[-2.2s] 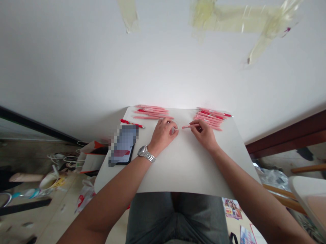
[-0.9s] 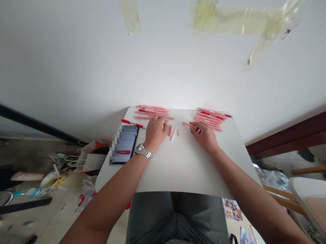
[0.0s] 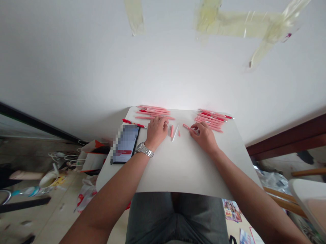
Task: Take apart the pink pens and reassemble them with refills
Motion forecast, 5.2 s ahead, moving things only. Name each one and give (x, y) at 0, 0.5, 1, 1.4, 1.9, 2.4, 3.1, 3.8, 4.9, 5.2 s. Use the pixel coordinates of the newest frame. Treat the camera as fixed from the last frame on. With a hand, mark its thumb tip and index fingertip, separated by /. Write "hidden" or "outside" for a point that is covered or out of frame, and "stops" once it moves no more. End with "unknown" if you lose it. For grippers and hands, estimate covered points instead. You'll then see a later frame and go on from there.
left hand: (164, 125)/(168, 124) (165, 125)/(168, 124) (169, 123)/(172, 121) (169, 123)/(173, 121) (170, 123)/(173, 122) (171, 123)/(174, 122) (173, 123)/(175, 124) (179, 126)/(180, 124) (177, 127)/(180, 125) (177, 129)/(181, 126)
right hand: (191, 130)/(192, 129) (193, 129)/(195, 131) (195, 129)/(198, 132) (195, 128)/(197, 130) (192, 130)/(193, 130) (191, 131)/(194, 131) (191, 129)/(193, 130) (188, 132)/(190, 131) (190, 129)/(190, 128) (190, 129)/(190, 128)

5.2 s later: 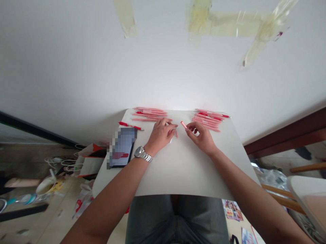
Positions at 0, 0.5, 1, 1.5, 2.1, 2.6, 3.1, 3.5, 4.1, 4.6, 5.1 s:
pink pen barrel: (186, 128) (186, 128) (186, 128) (186, 127) (186, 128) (197, 122) (193, 122) (193, 123) (194, 121) (197, 120) (198, 120)
left hand: (174, 130)/(178, 127) (177, 132)/(180, 129) (176, 132)/(180, 128) (177, 133)/(180, 128) (181, 135)/(185, 130) (184, 136)/(188, 130) (181, 134)/(184, 129) (182, 135)/(187, 131) (183, 137)/(187, 134) (184, 139)/(193, 136) (182, 136)/(186, 133)
right hand: (187, 130)/(187, 129) (186, 130)/(187, 129) (187, 130)/(187, 129) (187, 130)/(187, 129) (187, 130)/(187, 128) (196, 122)/(197, 123) (193, 124)/(194, 125) (193, 124)/(194, 124) (194, 123)/(195, 123) (197, 121)/(198, 122) (196, 121)/(197, 121)

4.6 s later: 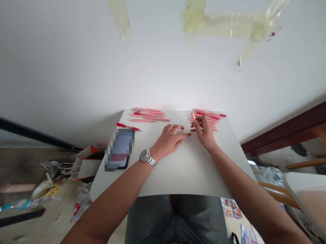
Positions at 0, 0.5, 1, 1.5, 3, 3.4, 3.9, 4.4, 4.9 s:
pink pen barrel: (195, 120) (195, 120) (194, 120) (194, 120) (183, 127) stops
tiny white pen part: hidden hidden hidden hidden (172, 119) (174, 123) (176, 125) hidden hidden
left hand: (182, 139)/(191, 136) (180, 136)/(184, 133) (179, 137)/(179, 135) (180, 136)/(180, 136) (173, 123)/(173, 121) (173, 123)/(171, 123) (178, 126)/(175, 125) stops
right hand: (194, 121)/(195, 121) (194, 121)/(195, 121) (194, 121)/(195, 122) (193, 121)/(195, 122) (184, 130)/(185, 129) stops

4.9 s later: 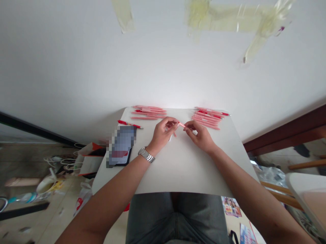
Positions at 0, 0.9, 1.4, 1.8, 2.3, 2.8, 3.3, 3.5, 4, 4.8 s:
small pink pen clicker: (175, 134) (175, 134) (175, 134) hidden hidden hidden hidden hidden hidden (177, 122)
left hand: (180, 125)/(178, 123) (177, 125)/(177, 123) (175, 125)/(176, 124) (176, 133)/(176, 128) (172, 136)/(176, 133) (175, 135)/(177, 135) (179, 136)/(180, 137) (179, 137)/(180, 137) (178, 133)/(178, 133) (175, 125)/(178, 123)

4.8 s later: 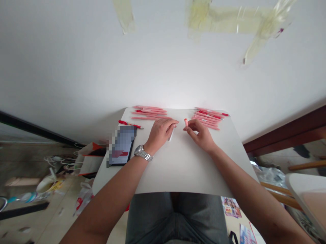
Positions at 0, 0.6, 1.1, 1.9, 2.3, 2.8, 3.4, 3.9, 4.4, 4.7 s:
left hand: (175, 125)/(179, 124) (173, 121)/(174, 120) (174, 120)/(171, 118) (178, 124)/(177, 123) stops

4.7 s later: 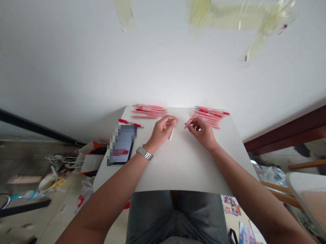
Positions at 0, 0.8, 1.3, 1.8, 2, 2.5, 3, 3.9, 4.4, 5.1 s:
pink pen barrel: (188, 123) (187, 125) (190, 122) (189, 123) (188, 123) (191, 123) (191, 121) (195, 119) (195, 119) (192, 121)
right hand: (187, 125)/(189, 125) (186, 127)/(188, 126) (188, 124)/(190, 124) (188, 125)/(190, 121) (189, 125)/(191, 117) (191, 124)/(193, 115) (192, 123)/(194, 116) (196, 120)/(201, 113) (195, 121)/(200, 114) (193, 121)/(198, 114)

